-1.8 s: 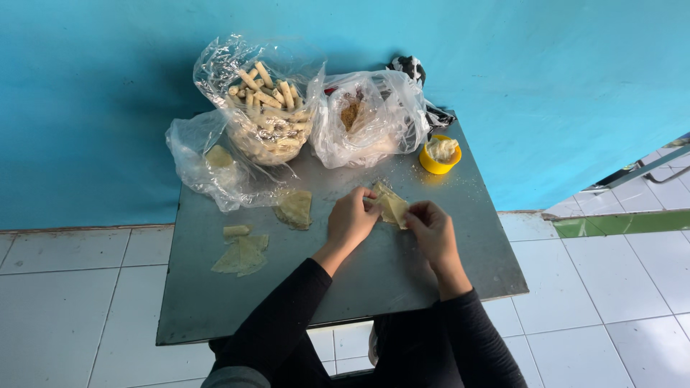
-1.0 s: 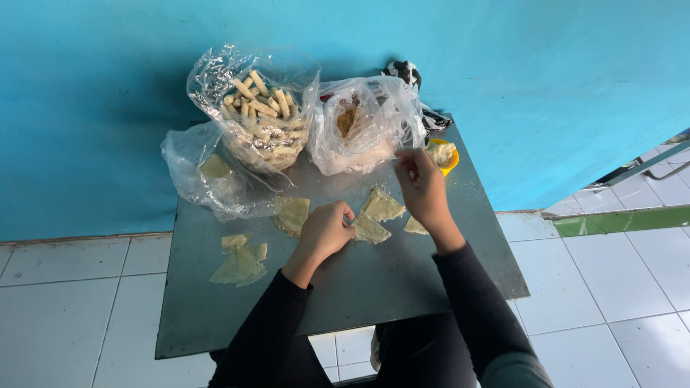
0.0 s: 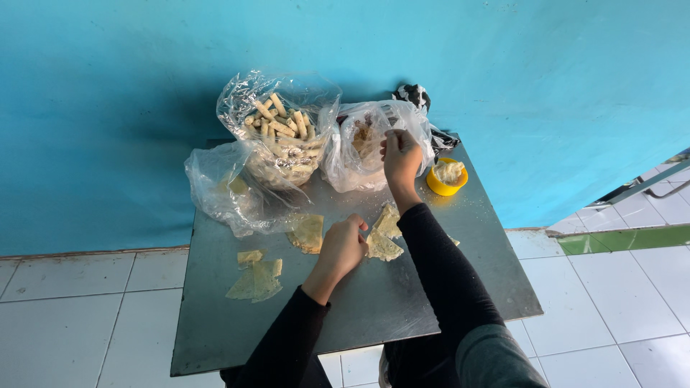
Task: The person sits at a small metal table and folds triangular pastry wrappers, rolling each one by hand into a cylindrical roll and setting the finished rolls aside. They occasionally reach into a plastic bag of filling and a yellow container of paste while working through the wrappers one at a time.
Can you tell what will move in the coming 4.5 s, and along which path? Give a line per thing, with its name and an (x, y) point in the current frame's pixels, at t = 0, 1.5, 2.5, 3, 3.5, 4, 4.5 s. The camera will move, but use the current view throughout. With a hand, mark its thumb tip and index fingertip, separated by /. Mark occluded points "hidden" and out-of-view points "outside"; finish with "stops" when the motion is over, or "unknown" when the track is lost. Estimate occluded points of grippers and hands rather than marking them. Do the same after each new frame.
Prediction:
small clear plastic spoon: (375, 143) (405, 262) hidden hidden hidden hidden hidden
left hand: (363, 243)/(363, 228) (364, 242)/(360, 231) (376, 249)/(367, 236) (370, 247)/(366, 240) stops
right hand: (391, 133)/(385, 133) (425, 272)/(420, 268) (401, 254)/(404, 250) (381, 256)/(381, 245) (379, 253)/(378, 246) (381, 244)/(380, 243) (379, 246)/(384, 238)

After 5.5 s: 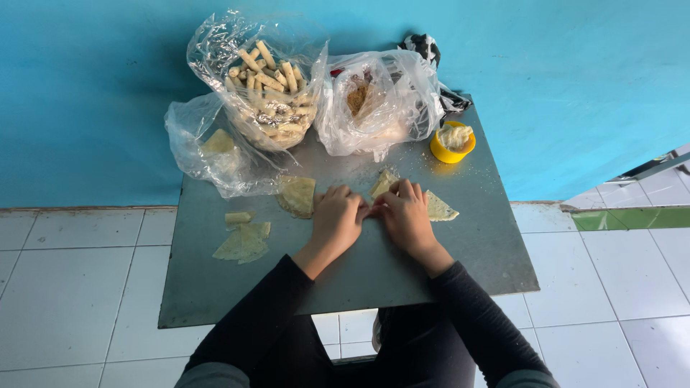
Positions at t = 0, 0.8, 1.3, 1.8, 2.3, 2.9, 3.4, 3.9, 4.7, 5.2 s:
triangular pastry wrapper: (372, 210) (367, 205) (285, 49) hidden hidden hidden hidden hidden hidden hidden
triangular pastry wrapper: (440, 208) (440, 208) (424, 205) (426, 204) (383, 217) (391, 223) (387, 221) (390, 223) (392, 225) (394, 227)
small clear plastic spoon: hidden hidden hidden hidden hidden hidden hidden (412, 139) (412, 241) hidden
left hand: (367, 209)/(361, 209) (372, 203)/(365, 194) (278, 59)/(258, 58) (376, 209)/(371, 205) (386, 208)/(387, 214) (382, 214)/(377, 208) (379, 214)/(376, 208) (375, 222)/(373, 207) (380, 219)/(377, 208) (386, 221)/(382, 210)
right hand: (375, 210)/(377, 204) (410, 202)/(417, 194) (423, 216)/(426, 210) (417, 221)/(417, 212) (403, 221)/(397, 214) (359, 138)/(356, 116) (382, 92)/(381, 95) (444, 132)/(434, 134) (430, 254)/(426, 249) (425, 122)/(423, 119)

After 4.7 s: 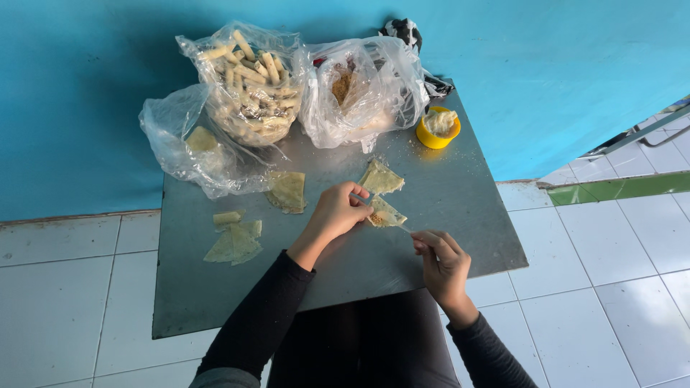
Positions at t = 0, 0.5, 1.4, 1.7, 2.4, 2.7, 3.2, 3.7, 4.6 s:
triangular pastry wrapper: (385, 213) (387, 213) (381, 211) (383, 210) (383, 212) (382, 207) (380, 210) (376, 205) (370, 202)
left hand: (369, 208)/(365, 197) (376, 210)/(371, 199) (375, 213)/(374, 211) (372, 222)/(373, 214) (374, 224)/(371, 221) (375, 218)/(371, 218) (377, 214)/(368, 208) (370, 208)/(365, 206) (366, 204)/(361, 199)
right hand: (421, 239)/(416, 235) (409, 109)/(407, 105) (392, 217)/(395, 210) (390, 221)/(393, 207) (395, 216)/(393, 207) (385, 225)/(382, 214) (380, 210)/(387, 204) (383, 206)/(387, 202) (375, 202)/(379, 195)

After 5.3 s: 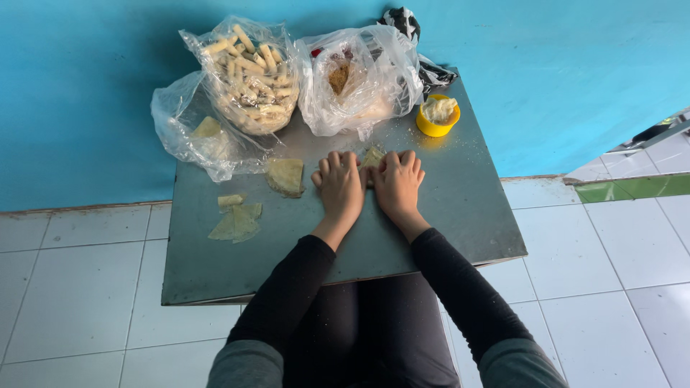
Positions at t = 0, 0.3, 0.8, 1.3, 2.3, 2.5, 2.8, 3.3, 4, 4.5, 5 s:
triangular pastry wrapper: (373, 160) (373, 160) (373, 160) (374, 160) (378, 181) (374, 183) (378, 182) (377, 180) (380, 193) stops
small clear plastic spoon: hidden hidden hidden hidden hidden hidden hidden hidden (406, 187) (407, 202) hidden
left hand: (365, 168)/(357, 164) (372, 181)/(360, 175) (258, 26)/outside (358, 173)/(359, 167) (365, 185)/(359, 172) (368, 187)/(365, 174) (369, 178)/(379, 171) (364, 176)/(366, 165) (366, 196)/(364, 179) (368, 190)/(367, 181) (375, 196)/(370, 184)
right hand: (372, 169)/(384, 167) (397, 151)/(406, 155) (395, 147)/(403, 148) (370, 180)/(373, 169) (354, 110)/(360, 94) (351, 90)/(352, 86) (362, 72)/(364, 71) (390, 71)/(381, 76) (433, 180)/(422, 184) (427, 208)/(421, 205) (411, 110)/(404, 104)

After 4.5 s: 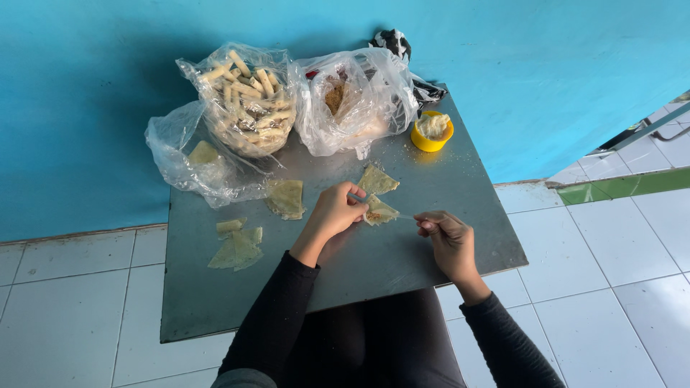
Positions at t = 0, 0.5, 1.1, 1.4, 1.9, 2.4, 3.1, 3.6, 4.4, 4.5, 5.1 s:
left hand: (365, 206)/(363, 197) (372, 211)/(366, 200) (374, 215)/(368, 205) (372, 214)/(368, 204) (371, 212)/(367, 205) (373, 212)/(367, 211) (369, 212)/(366, 209) (372, 211)/(368, 209) (369, 204)/(365, 203) (368, 213)/(364, 213) (372, 192)/(364, 189)
right hand: (425, 221)/(418, 219) (404, 126)/(398, 122) (397, 219)/(401, 211) (394, 214)/(397, 209) (386, 222)/(383, 207) (379, 220)/(378, 210) (381, 215)/(383, 207) (381, 215)/(385, 206) (383, 204)/(384, 199) (383, 210)/(386, 208) (389, 175)/(394, 174)

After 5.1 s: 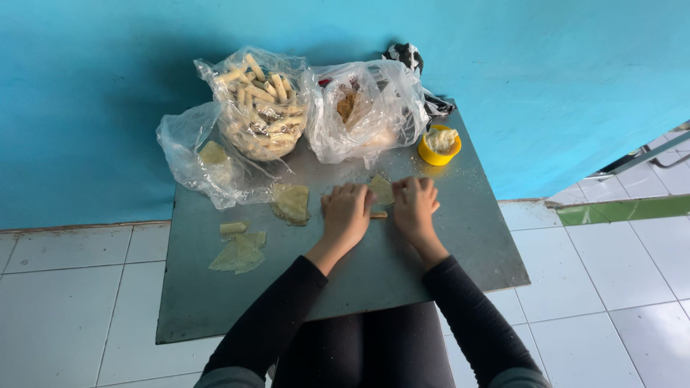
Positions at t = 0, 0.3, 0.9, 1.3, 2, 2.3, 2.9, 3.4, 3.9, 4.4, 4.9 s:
triangular pastry wrapper: (377, 214) (370, 173) hidden hidden hidden hidden hidden hidden hidden hidden hidden
small clear plastic spoon: hidden hidden hidden hidden hidden hidden hidden (365, 111) (406, 188) (399, 199) hidden
left hand: (376, 202)/(369, 198) (370, 172)/(360, 169) (341, 148)/(330, 138) (372, 199)/(361, 194) (376, 188)/(368, 180) (376, 189)/(368, 176) (373, 194)/(364, 178) (371, 191)/(363, 179) (368, 190)/(361, 177) (370, 188)/(362, 177) (374, 189)/(370, 180)
right hand: (394, 186)/(399, 185) (408, 176)/(412, 176) (398, 167)/(400, 164) (346, 143)/(343, 122) (355, 99)/(358, 101) (359, 99)/(359, 97) (376, 102)/(370, 103) (393, 109)/(385, 109) (430, 184)/(420, 182) (418, 207)/(410, 202) (410, 133)/(401, 125)

